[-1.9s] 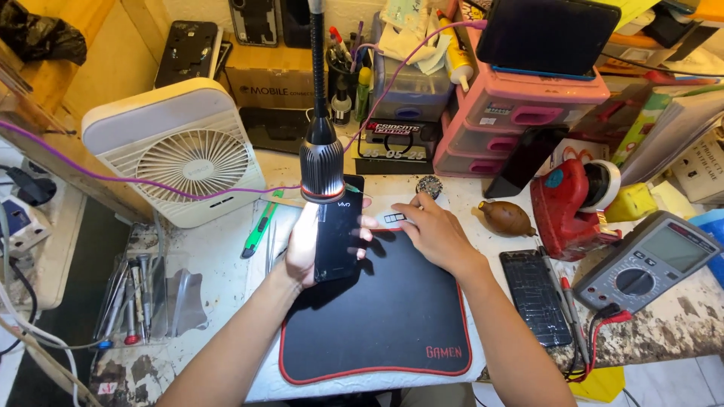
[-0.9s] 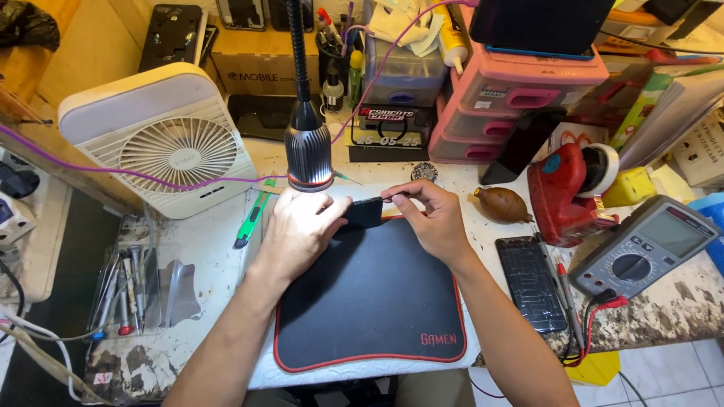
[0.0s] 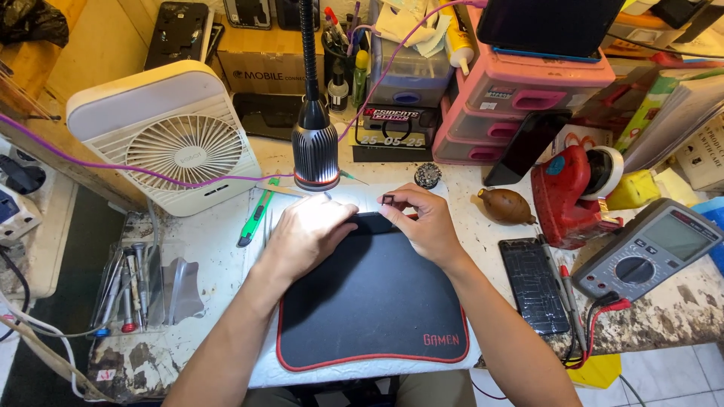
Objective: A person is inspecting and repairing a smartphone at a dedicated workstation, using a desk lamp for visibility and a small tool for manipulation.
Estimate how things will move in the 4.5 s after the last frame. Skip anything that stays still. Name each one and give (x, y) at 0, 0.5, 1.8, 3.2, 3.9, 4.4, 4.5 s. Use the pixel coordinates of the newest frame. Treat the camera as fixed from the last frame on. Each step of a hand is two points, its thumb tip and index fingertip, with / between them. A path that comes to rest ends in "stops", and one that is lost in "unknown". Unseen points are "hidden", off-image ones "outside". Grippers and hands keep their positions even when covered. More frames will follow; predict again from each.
right hand: (380, 209)/(379, 201) (377, 211)/(376, 197) (384, 205)/(378, 196) (383, 202)/(375, 195) (385, 210)/(377, 189) (395, 215)/(381, 206) (398, 214)/(383, 205)

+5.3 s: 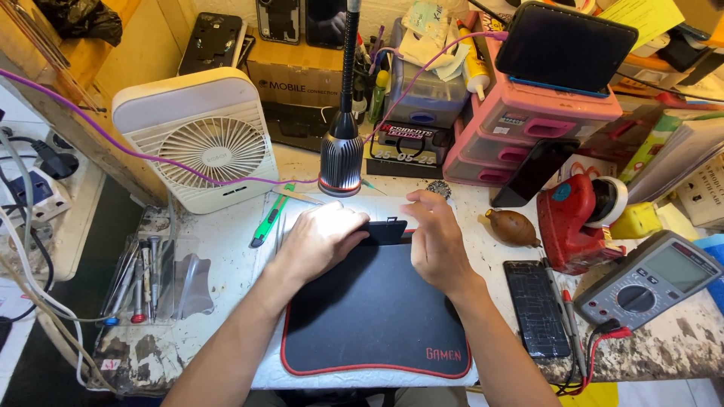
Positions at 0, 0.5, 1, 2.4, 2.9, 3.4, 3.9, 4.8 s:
black smartphone: (374, 233) (375, 234) (373, 234) (366, 244) stops
piece of clear tape: hidden hidden hidden hidden hidden hidden (603, 232) (595, 251)
right hand: (424, 221)/(398, 212) (420, 222)/(391, 226) (424, 220)/(392, 212) (405, 222)/(400, 216) (540, 228)/(507, 245) (604, 261)/(641, 222) (607, 235)/(591, 242) (593, 260)/(586, 263)

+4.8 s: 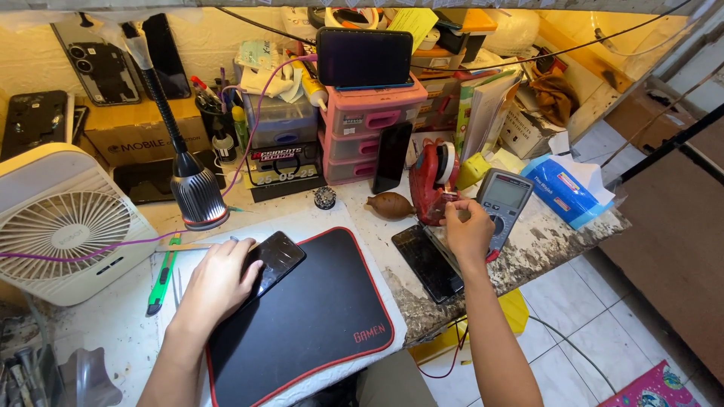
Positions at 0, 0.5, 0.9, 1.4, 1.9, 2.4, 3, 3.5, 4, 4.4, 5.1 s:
black smartphone: (269, 263) (270, 262) (266, 263) (259, 252) (259, 241) (267, 246) (273, 246) (274, 247) (276, 229) (280, 211) (275, 209)
left hand: (258, 262)/(254, 244) (259, 262)/(254, 243) (267, 277)/(254, 238) (260, 251)/(250, 240) (261, 252)/(251, 215) (266, 252)/(262, 223) (265, 263)/(264, 227) (263, 259)/(260, 219) (252, 246)/(261, 218) (262, 251)/(261, 217) (245, 235)/(255, 215)
right hand: (450, 206)/(447, 210) (455, 213)/(453, 216) (452, 207)/(451, 203) (299, 194)/(296, 185) (278, 224)/(286, 191) (279, 227)/(282, 196) (279, 227)/(283, 194) (281, 223)/(288, 193) (296, 209)/(311, 182) (302, 204)/(328, 173) (307, 194)/(324, 167)

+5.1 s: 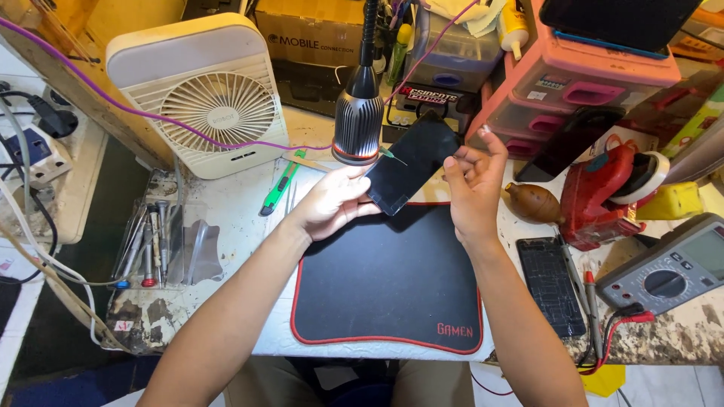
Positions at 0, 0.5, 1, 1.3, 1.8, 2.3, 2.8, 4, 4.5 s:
black smartphone: (411, 164) (408, 182) (409, 193) (409, 192) (410, 191) (411, 193) (407, 189) stops
piece of clear tape: hidden (418, 184) (380, 216) (379, 214) (378, 212) (376, 213) hidden hidden hidden
left hand: (372, 181)/(387, 162) (361, 169)/(387, 161) (373, 178)/(393, 172) (375, 180)/(395, 175) (376, 181)/(395, 177) (379, 184)/(398, 175) (379, 186)/(397, 171) (376, 209)/(399, 169) (382, 206)/(398, 166)
right hand: (450, 160)/(485, 134) (427, 185)/(418, 189) (388, 211)/(380, 224) (385, 208)/(377, 219) (383, 207)/(377, 216) (383, 208)/(381, 218) (384, 208)/(384, 217) (388, 210)/(380, 214) (390, 213)/(380, 214)

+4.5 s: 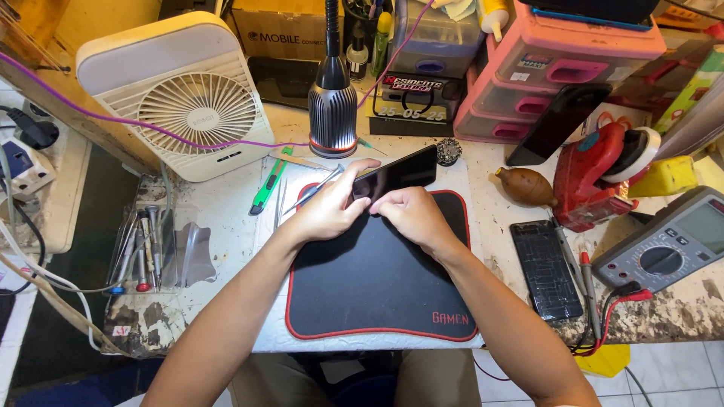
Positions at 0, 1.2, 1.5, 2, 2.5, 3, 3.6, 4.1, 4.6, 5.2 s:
black smartphone: (393, 177) (411, 160) (405, 161) (405, 160) (407, 160) (407, 162) (408, 165) (409, 167) (410, 172) (398, 203)
left hand: (370, 199)/(384, 158) (361, 168)/(374, 188) (365, 172)/(372, 188) (374, 185)/(376, 190) (375, 199)/(384, 184) (363, 209)/(387, 184) (367, 211)/(390, 190) (376, 207)/(391, 207) (371, 213)/(396, 210) (324, 188)/(356, 184)
right hand: (378, 205)/(369, 207) (449, 143)/(444, 139) (444, 142)/(438, 136) (441, 142)/(436, 138) (442, 142)/(436, 140) (465, 140)/(442, 143) (465, 138)/(445, 151) (467, 136)/(447, 145) (460, 140)/(445, 143) (421, 189)/(426, 150)

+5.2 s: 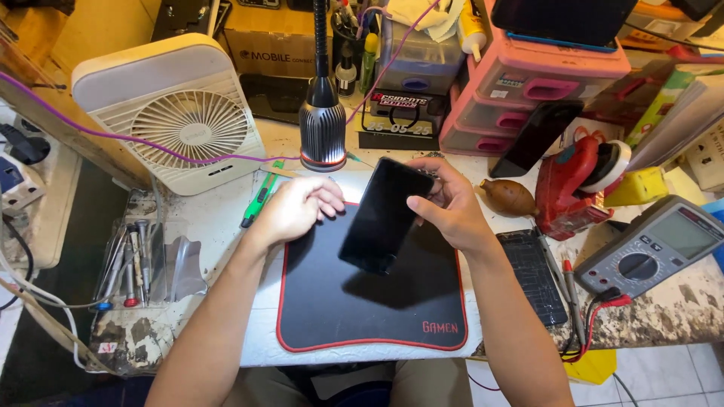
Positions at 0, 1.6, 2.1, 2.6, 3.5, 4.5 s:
black smartphone: (386, 215) (356, 232) (359, 230) (358, 232) (353, 236) (350, 222)
left hand: (314, 201)/(345, 197) (367, 232)/(378, 184) (370, 224)/(375, 184) (369, 224)/(378, 185) (362, 230)/(377, 192) (355, 216)/(363, 175)
right hand: (408, 201)/(412, 163) (604, 196)/(618, 189) unknown

